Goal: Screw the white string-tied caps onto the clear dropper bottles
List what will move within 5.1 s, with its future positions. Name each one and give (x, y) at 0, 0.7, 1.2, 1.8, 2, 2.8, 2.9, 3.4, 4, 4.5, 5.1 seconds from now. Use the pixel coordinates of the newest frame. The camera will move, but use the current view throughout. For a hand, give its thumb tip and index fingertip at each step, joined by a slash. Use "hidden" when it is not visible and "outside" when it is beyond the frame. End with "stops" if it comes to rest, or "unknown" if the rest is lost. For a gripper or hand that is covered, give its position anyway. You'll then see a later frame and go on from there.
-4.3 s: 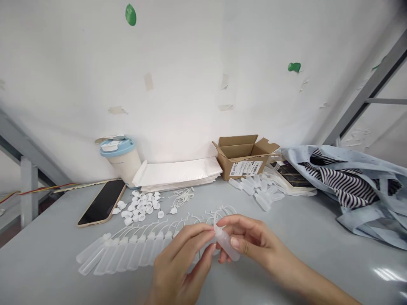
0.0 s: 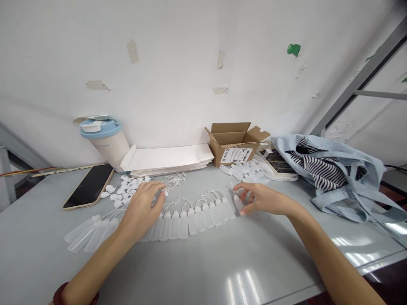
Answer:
clear dropper bottle: (248, 184) (248, 184) (248, 184) (248, 184) (248, 184) (248, 184) (247, 185) (245, 186) (234, 184) (229, 189) (223, 193)
left hand: (164, 192)/(167, 187) (166, 191)/(167, 186) (165, 191)/(167, 186) (165, 191)/(166, 186) (162, 190)/(165, 186) (156, 192)/(162, 194) (153, 189)/(160, 190) (156, 196)/(169, 194) (161, 188)/(165, 173) (170, 197)/(173, 169) (173, 199)/(172, 173)
right hand: (241, 215)/(233, 193) (250, 220)/(237, 198) (240, 220)/(228, 199) (241, 226)/(228, 198) (239, 214)/(231, 191) (246, 187)/(239, 183) (246, 187)/(239, 184) (245, 189)/(240, 185) (233, 186)/(228, 181) (230, 187)/(227, 181) (228, 190)/(225, 183)

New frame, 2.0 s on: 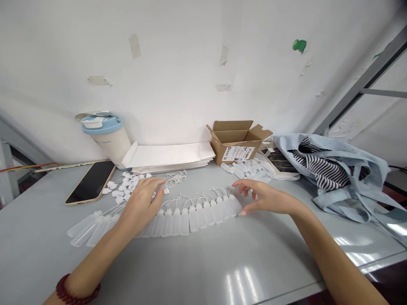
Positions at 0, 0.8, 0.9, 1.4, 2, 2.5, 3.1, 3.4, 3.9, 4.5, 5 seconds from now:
clear dropper bottle: hidden (248, 182) (247, 183) (246, 183) (237, 179) (235, 183) (232, 185) (231, 185) (227, 187) (218, 194) (215, 202)
white string-tied cap: hidden hidden hidden hidden (155, 183) (163, 182) hidden hidden hidden (178, 196) (186, 204)
left hand: (163, 187)/(166, 184) (157, 189)/(163, 191) (154, 186)/(161, 187) (157, 193)/(170, 191) (163, 185)/(166, 170) (171, 194)/(174, 166) (174, 196)/(174, 170) (175, 196)/(174, 167) (173, 194)/(172, 171) (188, 220)/(194, 186) (193, 229)/(199, 193)
right hand: (240, 212)/(232, 189) (247, 185)/(240, 182) (247, 186)/(240, 183) (246, 188)/(242, 183) (234, 184)/(230, 179) (232, 185)/(229, 179) (229, 188)/(227, 181) (229, 188)/(226, 182) (228, 189)/(224, 184) (221, 200)/(216, 189) (220, 205)/(208, 197)

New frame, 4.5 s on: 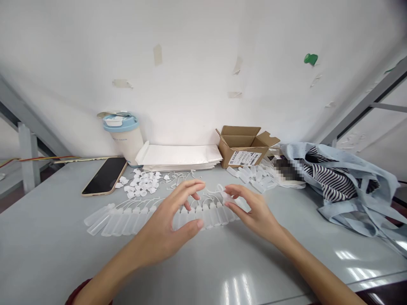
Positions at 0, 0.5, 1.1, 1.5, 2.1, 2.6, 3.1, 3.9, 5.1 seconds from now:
clear dropper bottle: (226, 196) (224, 203) (220, 210) (216, 220) outside (199, 283) (199, 275) (197, 272) (141, 265)
white string-tied cap: (193, 194) (200, 202) (200, 201) (202, 208) (206, 284) (197, 262) (199, 264) (194, 259) (146, 245)
left hand: (199, 217)/(206, 186) (204, 226)/(210, 193) (203, 225)/(209, 189) (202, 233)/(213, 204) (194, 303)/(200, 288) (191, 297)/(192, 264) (195, 301)/(200, 278) (193, 295)/(198, 277) (134, 287)/(144, 261)
right hand: (229, 202)/(225, 190) (228, 206)/(218, 198) (226, 215)/(214, 208) (219, 232)/(214, 218) outside (199, 288)/(192, 270) (198, 278)/(189, 272) (193, 291)/(191, 276) (192, 292)/(193, 288)

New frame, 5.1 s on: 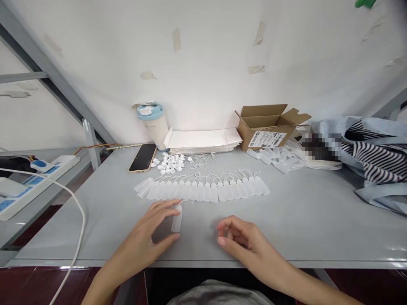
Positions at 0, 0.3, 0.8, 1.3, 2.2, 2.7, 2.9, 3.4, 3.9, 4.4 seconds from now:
clear dropper bottle: (253, 153) (253, 153) (253, 153) (253, 153) (253, 153) (253, 153) (253, 153) (254, 154) (254, 154) (243, 157)
left hand: (174, 231)/(180, 216) (186, 186)/(187, 180) outside/(204, 281) unknown
right hand: (218, 238)/(218, 237) (259, 158)/(260, 162) outside/(242, 294) outside outside/(220, 295) (207, 262)/(211, 270) (215, 267)/(223, 279) (251, 153)/(242, 157) (255, 157)/(249, 160) (247, 161)/(246, 163)

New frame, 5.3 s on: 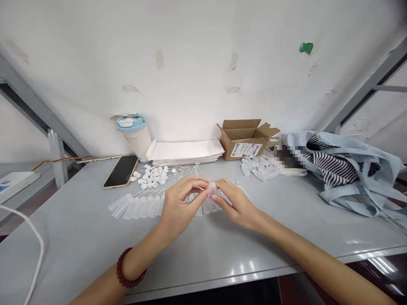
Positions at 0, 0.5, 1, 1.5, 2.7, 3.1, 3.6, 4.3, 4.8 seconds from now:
clear dropper bottle: (214, 190) (214, 191) (214, 189) (213, 185) (217, 199) (196, 238) (168, 243) (166, 241) (168, 246)
white string-tied cap: (211, 186) (209, 184) (210, 182) (209, 180) (214, 188) (194, 223) (170, 228) stops
left hand: (208, 189)/(211, 190) (208, 188)/(211, 188) (206, 189)/(214, 189) (203, 193)/(214, 189) (214, 210)/(219, 193) (190, 246)/(196, 225) (164, 251)/(171, 231) (160, 252)/(170, 232) (164, 197)/(167, 192)
right hand: (212, 195)/(206, 195) (215, 197)/(207, 188) (218, 195)/(210, 179) (218, 188)/(211, 179) (215, 195)/(220, 189) (198, 236)/(195, 224) (200, 224)/(196, 223) (208, 205)/(205, 208) (233, 167)/(230, 169)

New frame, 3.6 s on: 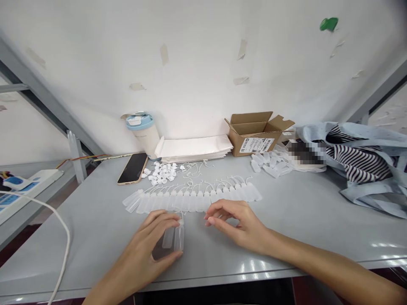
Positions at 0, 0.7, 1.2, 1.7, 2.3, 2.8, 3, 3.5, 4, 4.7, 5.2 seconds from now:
clear dropper bottle: hidden hidden hidden hidden (258, 165) (256, 165) (236, 170) (219, 193) (221, 193) (224, 193) (223, 207)
white string-tied cap: hidden hidden hidden hidden hidden (187, 176) (198, 177) (214, 188) (218, 186) (220, 187) (222, 193)
left hand: (175, 245)/(181, 226) (172, 246)/(180, 227) (174, 193)/(176, 189) (186, 182)/(192, 181) (190, 185)/(194, 188) (189, 176)/(191, 179) (197, 179)/(197, 180) (211, 189)/(217, 189) (215, 191)/(223, 192) (212, 193)/(227, 190) (223, 216)/(232, 196)
right hand: (209, 221)/(206, 220) (217, 202)/(214, 205) (242, 163)/(240, 165) (254, 162)/(246, 160) (255, 165)/(251, 163) (256, 167)/(250, 168) (238, 173)/(238, 173) (221, 200)/(220, 185) (222, 198)/(217, 182) (223, 196)/(218, 185) (220, 204)/(223, 195)

